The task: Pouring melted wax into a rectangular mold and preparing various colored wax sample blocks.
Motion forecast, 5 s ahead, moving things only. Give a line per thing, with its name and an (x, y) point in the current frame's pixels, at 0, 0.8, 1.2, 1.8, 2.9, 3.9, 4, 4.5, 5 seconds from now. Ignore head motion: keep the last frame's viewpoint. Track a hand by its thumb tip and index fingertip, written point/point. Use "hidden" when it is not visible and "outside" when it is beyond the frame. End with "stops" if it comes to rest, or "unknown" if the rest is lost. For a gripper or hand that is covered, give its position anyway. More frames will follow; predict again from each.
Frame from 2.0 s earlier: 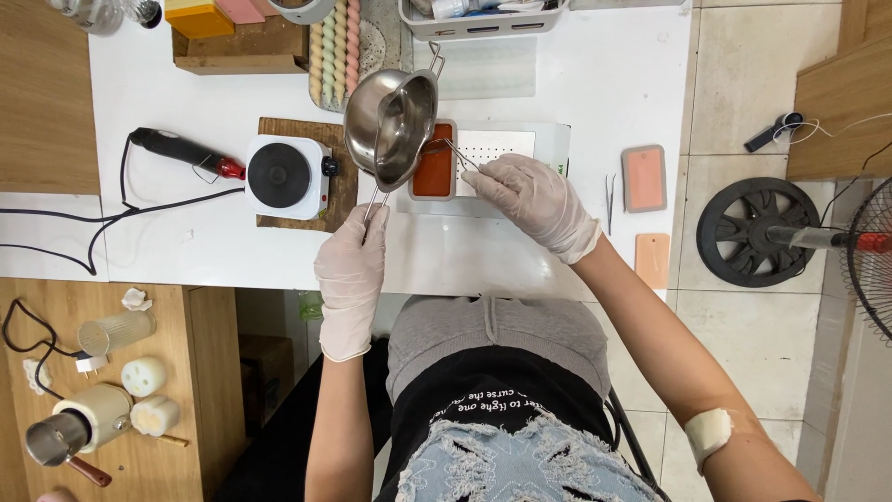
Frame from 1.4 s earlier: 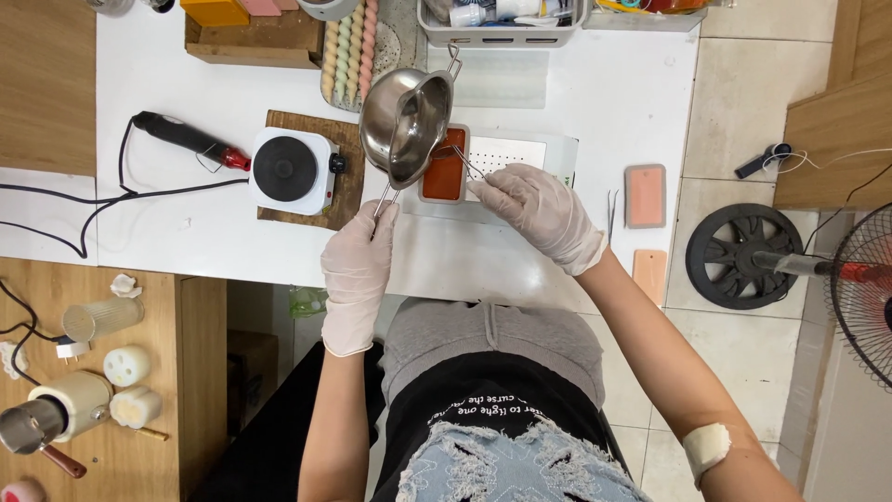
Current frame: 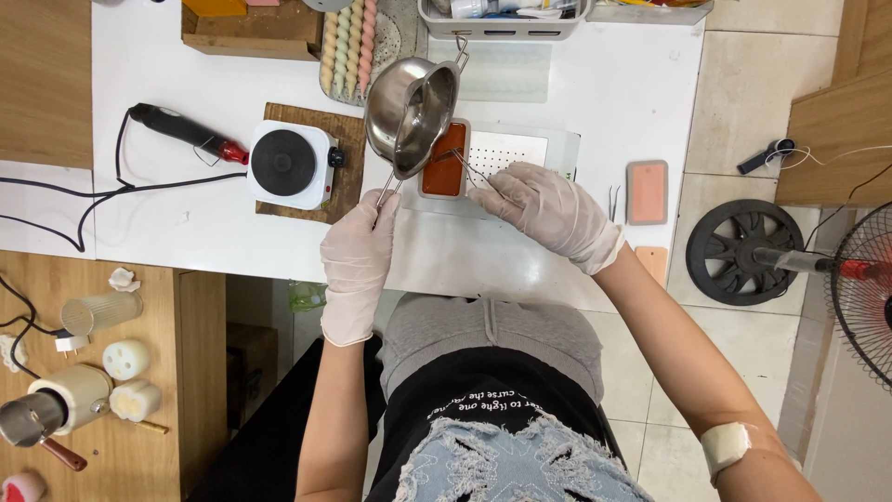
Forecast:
steel melting pot: (411, 113) (410, 111) (409, 111) (401, 120) (280, 147) (217, 121) stops
metal spoon: (450, 155) (446, 156) (448, 144) (472, 111) (250, 135) stops
left hand: (396, 200)/(391, 196) (395, 199)/(390, 194) (394, 198)/(389, 193) (392, 200)/(397, 210) (254, 199)/(291, 224) (64, 166)/(113, 175) outside/(41, 187) outside (245, 9)/outside
right hand: (499, 202)/(465, 184) (490, 201)/(458, 186) (490, 194)/(462, 181) (514, 144)/(509, 128) (298, 204)/(301, 189) (356, 210)/(363, 201) (349, 210)/(357, 200) (355, 231)/(358, 223) (345, 187)/(349, 173)

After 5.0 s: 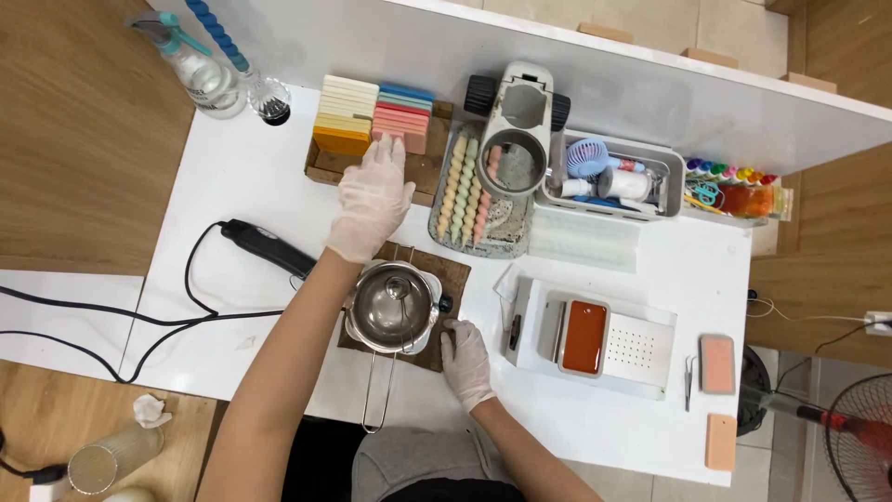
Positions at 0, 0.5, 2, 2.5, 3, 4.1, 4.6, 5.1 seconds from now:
pink wax block: (389, 138) (396, 141) hidden (394, 294) stops
white wipe: (505, 283) (505, 283) (505, 283) (505, 283) (523, 269) (529, 295) (450, 199) (452, 133)
left hand: (412, 186)/(395, 138) (395, 180)/(389, 130) (384, 301)/(374, 302) (444, 316)/(431, 303) (517, 271)/(507, 255) (515, 307)/(512, 292) (398, 181)/(396, 176) (419, 179)/(416, 167)
right hand: (443, 335)/(450, 323) (446, 340)/(446, 325) (459, 352)/(468, 327) (476, 379)/(474, 353) (497, 396)/(500, 377) (530, 318)/(533, 301) (452, 198)/(453, 191) (458, 137)/(455, 124)

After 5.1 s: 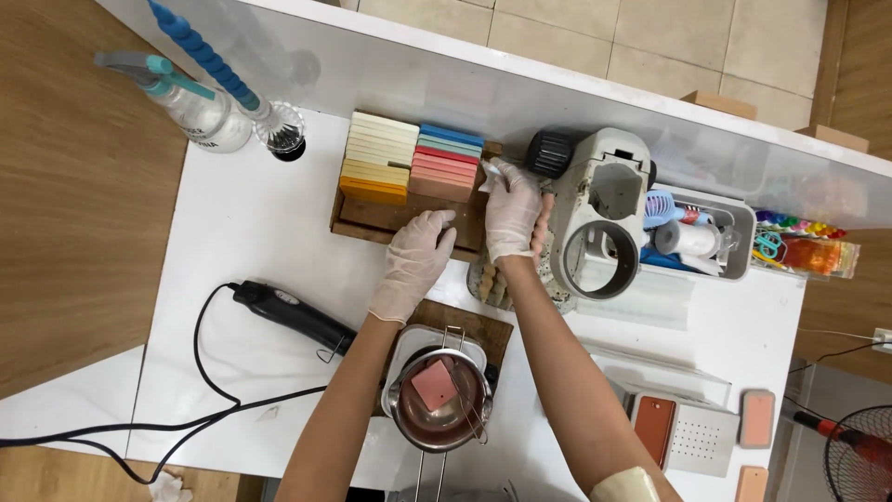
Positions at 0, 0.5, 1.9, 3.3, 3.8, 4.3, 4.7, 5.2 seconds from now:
white wipe: (491, 174) (488, 166) (470, 220) (420, 217) (416, 224) (449, 221) (363, 218) (437, 224)
left hand: (452, 232)/(448, 216) (454, 229)/(451, 207) (343, 226)/(334, 195) (382, 228)/(381, 205) (382, 228)/(381, 206) (336, 223)/(313, 187) (383, 241)/(325, 196) (396, 251)/(323, 186)
right hand: (497, 180)/(495, 162) (486, 160)/(492, 171) (465, 212)/(469, 218) (424, 218)/(415, 211) (423, 226)/(418, 217) (454, 225)/(448, 216) (388, 223)/(368, 212) (449, 234)/(437, 222)

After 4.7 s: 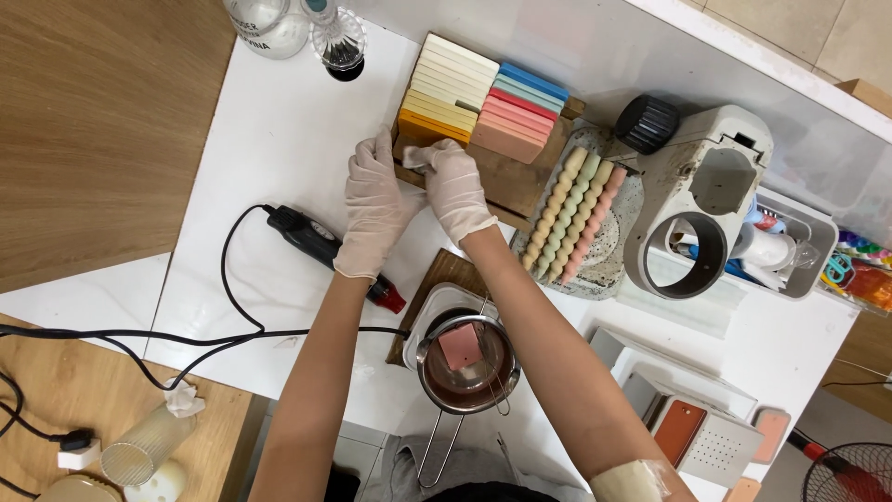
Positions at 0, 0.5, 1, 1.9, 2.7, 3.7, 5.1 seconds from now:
white wipe: (414, 158) (489, 179) (415, 152) (430, 164) (472, 177) (524, 186) (501, 213)
left hand: (431, 187)/(379, 126) (444, 201)/(381, 114) (426, 182)/(384, 120) (439, 196)/(388, 112) (436, 202)/(407, 134) (435, 206)/(405, 137) (482, 215)/(478, 161)
right hand: (439, 168)/(420, 152) (500, 192)/(489, 178) (420, 149)/(414, 143) (430, 166)/(432, 166) (491, 195)/(484, 173) (543, 195)/(532, 181) (515, 221)/(494, 211)

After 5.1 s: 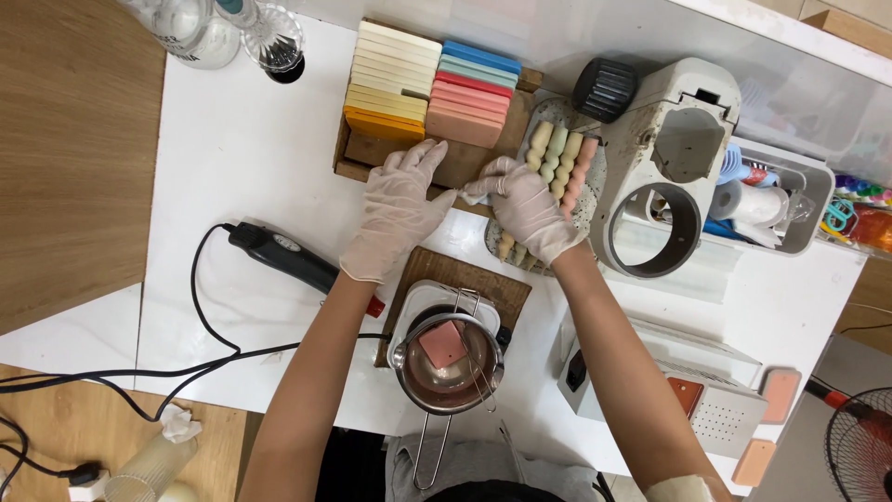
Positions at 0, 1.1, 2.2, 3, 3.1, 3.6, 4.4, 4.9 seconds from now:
white wipe: (474, 194) (456, 171) (489, 260) (580, 417) (591, 434) outside outside outside
left hand: (452, 199)/(440, 141) (374, 168)/(349, 130) (424, 134)/(323, 70) (489, 260)/(411, 201) (521, 321)/(463, 273) outside/(628, 486) outside outside
right hand: (490, 200)/(465, 193) (464, 182)/(449, 165) (494, 282)/(481, 255) (601, 430)/(582, 411) (615, 446)/(594, 421) outside/(641, 475) outside/(704, 473) outside/(698, 489)

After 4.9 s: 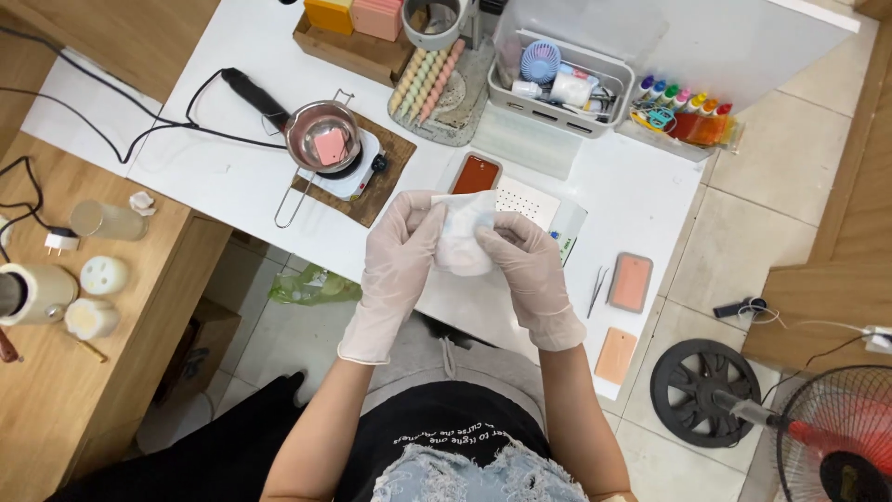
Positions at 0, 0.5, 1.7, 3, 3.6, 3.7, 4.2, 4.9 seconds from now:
white wipe: (464, 231) (453, 229) (465, 249) (466, 247) (466, 261) (467, 263) (464, 263) (461, 268)
left hand: (441, 212)/(447, 203) (450, 241)/(456, 232) (435, 248)/(447, 243) (448, 242)/(455, 239) (458, 243)/(463, 249) (461, 245)/(468, 251) (455, 249)/(460, 266) (454, 249)/(459, 268)
right hand: (484, 234)/(481, 223) (474, 228)/(469, 220) (494, 241)/(484, 241) (470, 249)/(473, 248) (478, 238)/(468, 249) (475, 235)/(466, 249) (470, 234)/(471, 250) (470, 237)/(476, 255)

